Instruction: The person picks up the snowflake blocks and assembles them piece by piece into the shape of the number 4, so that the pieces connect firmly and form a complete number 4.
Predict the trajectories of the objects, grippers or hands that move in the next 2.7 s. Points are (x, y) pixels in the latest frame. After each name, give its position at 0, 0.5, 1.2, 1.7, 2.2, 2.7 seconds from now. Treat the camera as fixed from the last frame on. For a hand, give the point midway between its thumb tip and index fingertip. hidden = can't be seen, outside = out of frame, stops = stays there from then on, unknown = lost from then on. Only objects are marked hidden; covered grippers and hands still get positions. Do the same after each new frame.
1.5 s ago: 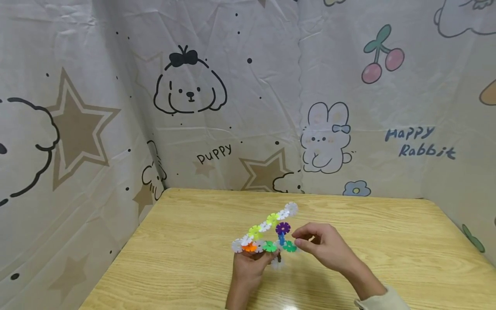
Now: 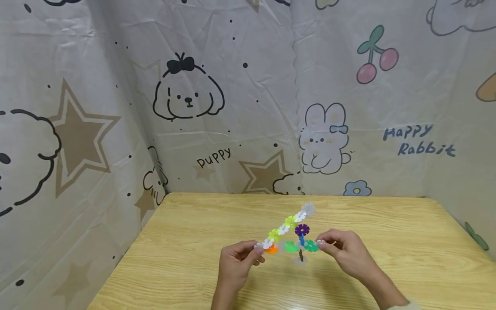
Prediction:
colorful snowflake block number 4 assembly: (291, 242) (296, 247) (301, 251) (301, 256) (300, 259) (300, 261)
left hand: (262, 244) (267, 245) (273, 248) (274, 252) (274, 256) (273, 257)
right hand: (314, 240) (319, 245) (326, 253) (327, 259) stops

